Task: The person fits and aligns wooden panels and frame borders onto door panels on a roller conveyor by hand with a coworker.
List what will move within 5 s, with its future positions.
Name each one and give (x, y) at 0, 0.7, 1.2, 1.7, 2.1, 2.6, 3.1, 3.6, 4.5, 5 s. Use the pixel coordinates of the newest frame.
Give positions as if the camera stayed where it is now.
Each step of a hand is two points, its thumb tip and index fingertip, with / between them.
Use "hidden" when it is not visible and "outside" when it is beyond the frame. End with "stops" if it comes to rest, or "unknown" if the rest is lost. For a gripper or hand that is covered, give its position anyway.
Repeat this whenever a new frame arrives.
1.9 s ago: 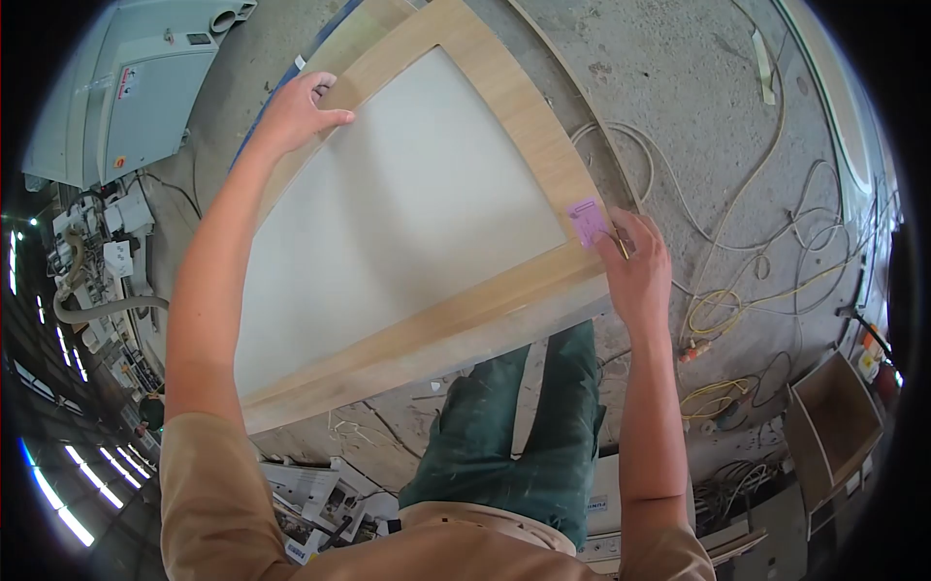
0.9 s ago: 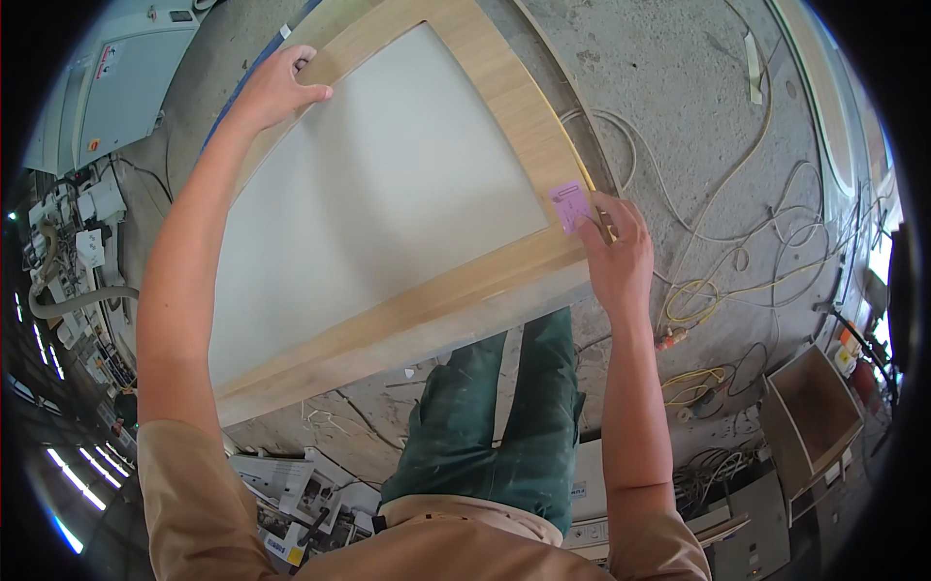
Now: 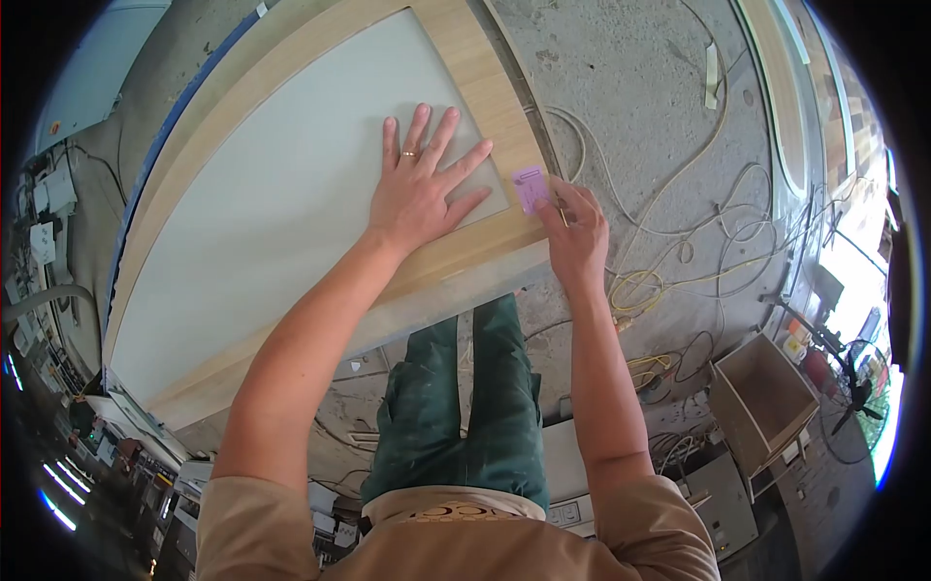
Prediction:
wood-framed white door panel: (320, 203) (279, 217) (149, 290) stops
left hand: (483, 192)/(492, 145) (488, 192)/(492, 143) (333, 454)/(308, 451) (376, 499)/(384, 496) (306, 506)/(313, 502) (199, 546)/(196, 539) (150, 525)/(147, 523) (178, 506)/(175, 502) (188, 459)/(189, 457) (167, 458)/(169, 457)
right hand: (546, 204)/(554, 183) (549, 204)/(562, 180) (588, 329)/(593, 316) (323, 382)/(331, 381) (241, 445)/(244, 438) (173, 474)/(175, 468) (188, 464)/(189, 457) (204, 463)/(204, 456) (129, 438)/(132, 435) (125, 422)/(131, 417)

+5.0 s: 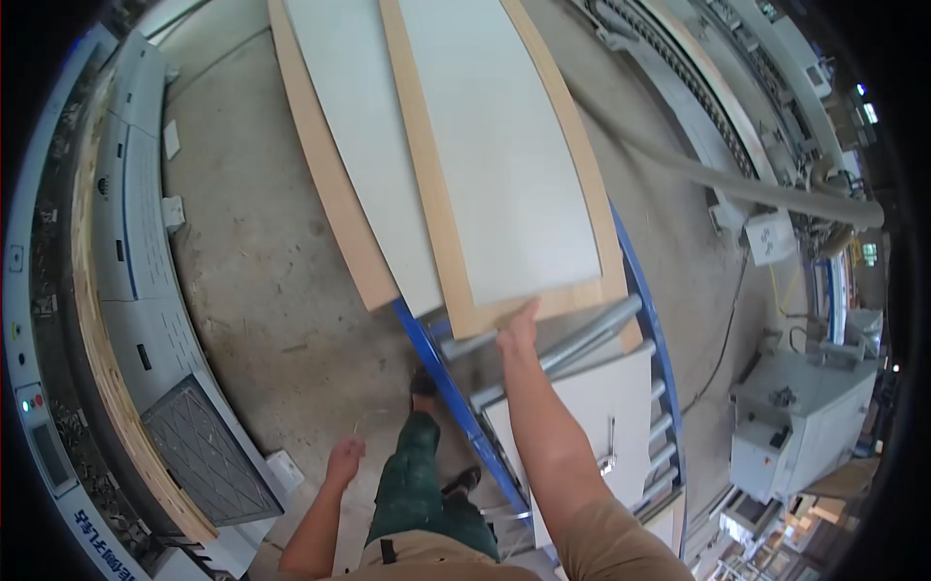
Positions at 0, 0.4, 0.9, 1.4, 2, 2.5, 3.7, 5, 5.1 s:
wood-framed white door panel: (495, 145) (495, 124) (593, 325) (586, 535) outside outside outside outside outside
left hand: (361, 444)/(360, 443) (351, 438)/(351, 436) (445, 398)/(467, 390) (501, 548)/(498, 528) outside outside outside outside outside
right hand: (540, 298)/(517, 305) (549, 340)/(526, 341) (546, 514)/(525, 503) outside outside outside outside outside outside

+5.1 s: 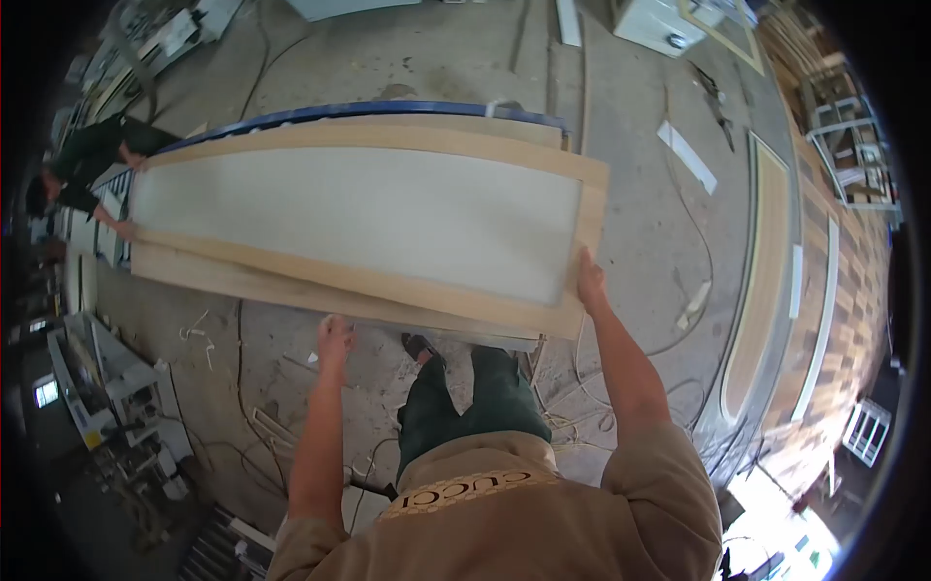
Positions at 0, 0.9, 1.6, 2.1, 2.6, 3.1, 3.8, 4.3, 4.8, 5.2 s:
wood-framed white door panel: (364, 218) (172, 188) stops
left hand: (338, 318)/(339, 316) (337, 460)/(342, 458) (293, 479)/(301, 478) (241, 459)/(243, 459) (198, 439)/(203, 441) (131, 401)/(134, 401) (91, 348)/(93, 347) (80, 299)/(83, 299) (75, 282)/(78, 282) (80, 293)/(82, 293)
right hand: (584, 247)/(583, 267) (485, 366)/(489, 368) (285, 372)/(294, 371) (186, 324)/(190, 322) (150, 335)/(153, 335) (154, 360)/(159, 358) (80, 290)/(84, 290) (99, 297)/(101, 298) (86, 278)/(89, 278) (92, 253)/(95, 254)

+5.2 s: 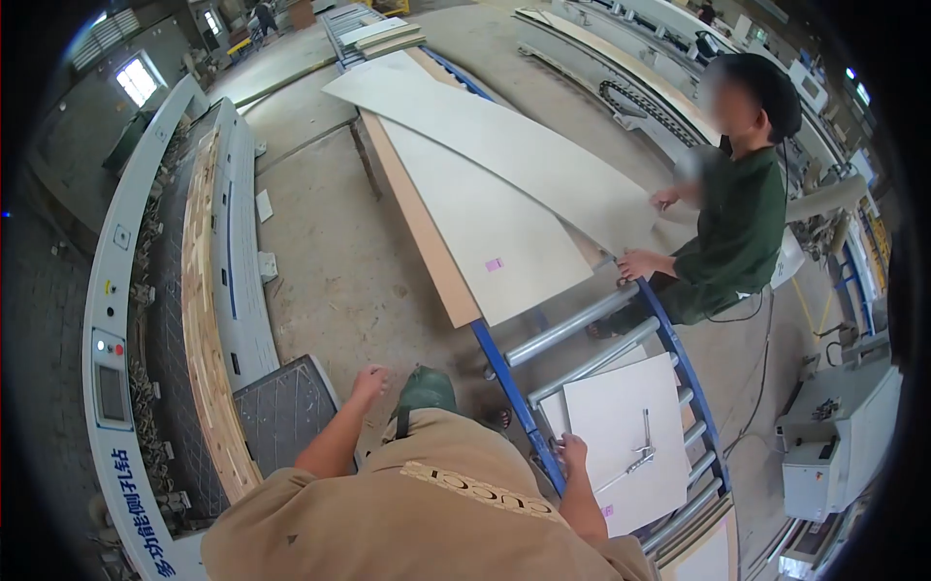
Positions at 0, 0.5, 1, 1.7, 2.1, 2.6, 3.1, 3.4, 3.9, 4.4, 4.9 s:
left hand: (386, 368)/(388, 370) (447, 340)/(445, 348) (417, 362)/(411, 366) (409, 370)/(405, 371) (415, 368)/(412, 369) (423, 364)/(419, 366) stops
right hand: (565, 432)/(561, 434) (544, 471)/(541, 475) (559, 450)/(553, 454) (547, 418)/(544, 420) (558, 428)/(553, 431) (550, 438)/(545, 442) (555, 446)/(550, 450) (552, 451)/(547, 457) (552, 455)/(546, 462) (555, 453)/(549, 459) (557, 451)/(551, 456)

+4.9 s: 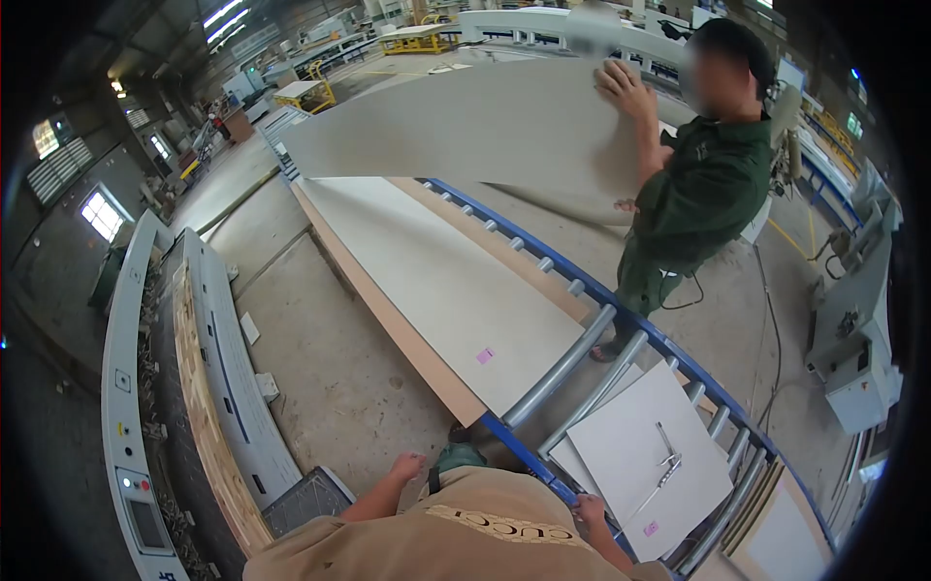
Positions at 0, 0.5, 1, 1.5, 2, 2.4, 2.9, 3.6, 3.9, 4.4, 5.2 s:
long white panel: (458, 128) (458, 128) (458, 128) (458, 128) (458, 128) (458, 128) (458, 128) (458, 128) (458, 128) (458, 128) (425, 269)
left hand: (426, 455)/(424, 459) (425, 456)/(423, 459) (427, 457)/(424, 459) (423, 457)/(421, 459) (423, 461)/(421, 462) (423, 459)/(421, 461) (420, 459)/(419, 463) (412, 459)/(409, 462) (401, 443)/(398, 448) (401, 404)/(400, 408) (364, 392)/(362, 398)
right hand: (579, 494)/(574, 499) (579, 494)/(574, 501) (580, 494)/(575, 502) (577, 493)/(573, 500) (577, 494)/(572, 502) (579, 494)/(573, 502) (574, 494)/(569, 500) (570, 492)/(566, 499) (560, 477)/(556, 483) (529, 444)/(528, 451) (521, 397)/(528, 401)

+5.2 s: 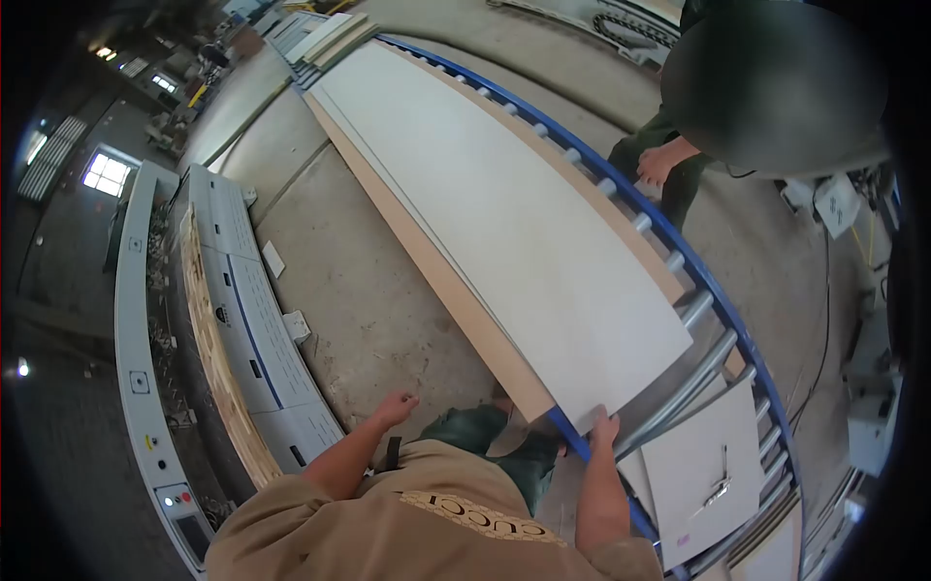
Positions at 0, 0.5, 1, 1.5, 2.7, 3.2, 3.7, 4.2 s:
long white panel: (492, 218) (490, 205) (488, 195) (496, 205) (485, 207) (489, 209) (487, 201) (482, 194)
left hand: (417, 400)/(414, 400) (425, 401)/(421, 401) (419, 396)/(416, 394) (416, 427)/(412, 428) (410, 421)/(406, 420) (411, 423)/(407, 422) (410, 421)/(406, 421) (419, 420)/(415, 418)
right hand: (603, 405)/(607, 405) (606, 404)/(605, 405) (604, 404)/(607, 402) (616, 397)/(613, 398) (615, 390)/(614, 389) (615, 392)/(615, 390) (617, 388)/(616, 388) (606, 398)/(612, 397)

